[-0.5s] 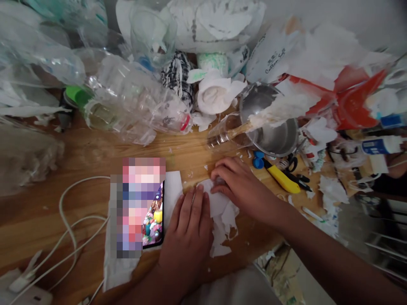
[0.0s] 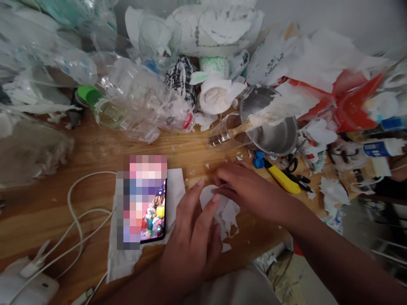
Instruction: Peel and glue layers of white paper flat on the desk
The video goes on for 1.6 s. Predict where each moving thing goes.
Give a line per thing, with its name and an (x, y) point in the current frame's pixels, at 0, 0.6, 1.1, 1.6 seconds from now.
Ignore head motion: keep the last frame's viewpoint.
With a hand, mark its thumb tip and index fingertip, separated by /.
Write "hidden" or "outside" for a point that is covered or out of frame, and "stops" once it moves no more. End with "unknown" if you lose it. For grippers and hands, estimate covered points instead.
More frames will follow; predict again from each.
torn white paper sheet: (221, 212) (218, 240) (214, 238) (215, 237)
left hand: (209, 222)/(217, 197) (227, 220)/(220, 213) (225, 217)/(223, 220) (224, 220)/(219, 219)
right hand: (218, 190)/(221, 189) (227, 228)/(231, 219) (220, 211)/(219, 214) (219, 212)/(218, 215)

